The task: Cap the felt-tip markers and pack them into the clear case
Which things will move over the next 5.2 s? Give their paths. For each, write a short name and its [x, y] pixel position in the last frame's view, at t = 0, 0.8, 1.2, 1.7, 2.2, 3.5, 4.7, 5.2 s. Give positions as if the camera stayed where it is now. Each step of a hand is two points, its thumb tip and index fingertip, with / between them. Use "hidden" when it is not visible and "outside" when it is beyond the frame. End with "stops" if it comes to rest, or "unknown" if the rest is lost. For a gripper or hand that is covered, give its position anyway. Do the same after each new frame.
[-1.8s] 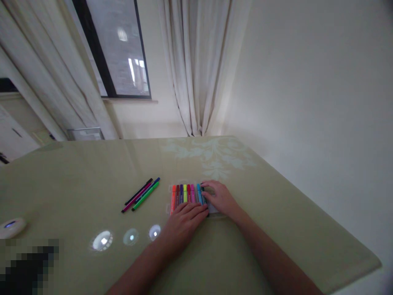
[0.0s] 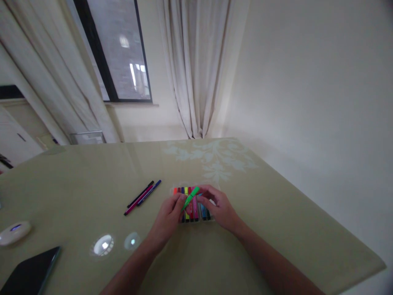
bright green marker: [189, 201] [217, 200] [212, 201] [210, 203] [210, 205] [217, 204] stops
dark blue marker: [149, 193] [149, 193] [149, 193] [149, 193] [149, 193] [210, 204] [219, 201] [221, 206]
magenta marker: [138, 201] [138, 201] [138, 201] [138, 201] [138, 201] [138, 201] [138, 201] [147, 193]
left hand: [188, 193]/[188, 206] [203, 222]/[210, 216] [200, 224]/[213, 213] [203, 227]/[216, 218] [201, 219]/[208, 209] [197, 206]/[200, 203] [212, 223]/[220, 211] [145, 192]/[143, 193]
right hand: [199, 198]/[195, 191] [215, 185]/[209, 181] [210, 185]/[206, 180] [209, 193]/[204, 190] [209, 196]/[205, 191] [206, 185]/[203, 180] [212, 194]/[209, 189] [213, 188]/[210, 185]

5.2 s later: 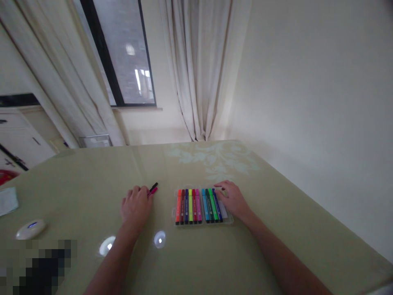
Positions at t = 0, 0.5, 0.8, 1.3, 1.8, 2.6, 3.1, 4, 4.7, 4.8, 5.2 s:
magenta marker: [151, 194] [198, 210] [214, 234] [247, 281] [203, 198] [225, 195] [218, 194] stops
black marker: [152, 188] [152, 188] [152, 188] [152, 188] [152, 188] [152, 188] [152, 188] [152, 188] [155, 183] [171, 174] [213, 187]
left hand: [149, 193]/[147, 195] [195, 196]/[197, 205] [240, 265]/[241, 255] [253, 285]/[240, 274] [200, 202]/[202, 197] [209, 218]/[214, 206] [213, 210]/[215, 198] [218, 213]/[223, 197] [155, 184]/[156, 184] [171, 177]/[173, 176] [211, 191]/[217, 181]
right hand: [216, 190]/[213, 187] [204, 196]/[199, 191] [206, 195]/[198, 190] [209, 189]/[207, 186] [205, 194]/[207, 196] [222, 179]/[219, 175] [211, 182]/[209, 180] [216, 183]/[212, 182] [221, 178]/[217, 177] [221, 177]/[217, 176] [217, 180]/[214, 182]

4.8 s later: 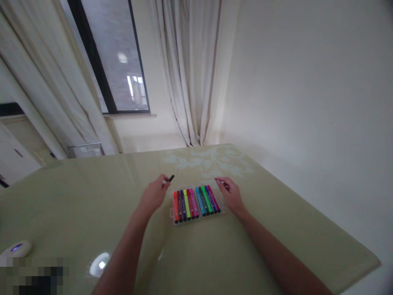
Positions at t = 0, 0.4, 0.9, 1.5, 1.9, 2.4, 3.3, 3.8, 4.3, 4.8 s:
black marker: [168, 181] [209, 192] [219, 195] [218, 196] [217, 197] [216, 196] [214, 195] hidden hidden hidden
clear plastic marker case: [197, 202] [197, 202] [197, 202] [197, 202] [197, 202] [197, 202] [201, 203] [198, 205] [192, 207] [194, 215]
left hand: [168, 184]/[169, 183] [208, 196]/[213, 186] [218, 211]/[220, 202] [217, 213]/[220, 206] [217, 214]/[223, 205] [216, 211]/[220, 202] [178, 210]/[176, 207] [185, 211]/[182, 202] [188, 213]/[182, 202] [182, 216]/[187, 206]
right hand: [217, 181]/[214, 180] [213, 185]/[210, 187] [219, 180]/[215, 177] [213, 185]/[210, 183] [213, 189]/[210, 187] [216, 187]/[213, 186] [213, 192]/[212, 194] [206, 200]/[199, 187] [195, 221]/[189, 205] [204, 206]/[201, 188]

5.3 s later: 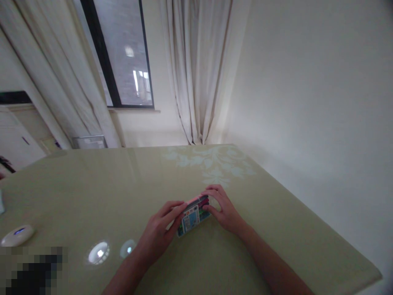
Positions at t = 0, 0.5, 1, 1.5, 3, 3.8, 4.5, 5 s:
clear plastic marker case: [193, 215] [192, 207] [194, 207] [193, 211] [192, 215] [188, 211] [198, 221] [198, 218]
left hand: [181, 215]/[189, 206] [186, 216]/[186, 203] [189, 221]/[192, 208] [189, 224]/[190, 201] [187, 225]/[191, 198] [185, 223]/[186, 197] [186, 232]/[197, 207] [191, 230]/[198, 205]
right hand: [204, 206]/[201, 195] [197, 203]/[204, 187] [194, 210]/[200, 191] [193, 214]/[200, 190] [192, 226]/[198, 190] [194, 217]/[198, 188] [206, 204]/[202, 189] [208, 200]/[202, 190]

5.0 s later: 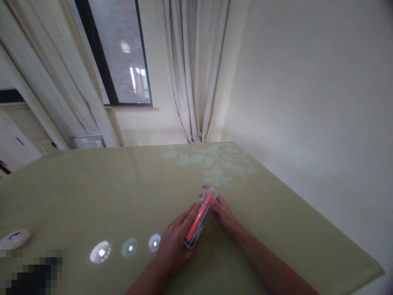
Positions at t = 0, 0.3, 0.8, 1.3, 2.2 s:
clear plastic marker case: [200, 217] [197, 206] [240, 191] [239, 191] [242, 192]
left hand: [193, 230]/[200, 204] [199, 219]/[194, 201] [197, 217]/[194, 227] [200, 224]/[195, 234] [201, 227]/[195, 238]
right hand: [210, 200]/[204, 189] [203, 199]/[204, 190] [240, 176]/[239, 182] [242, 176]/[240, 175] [210, 197]/[213, 208]

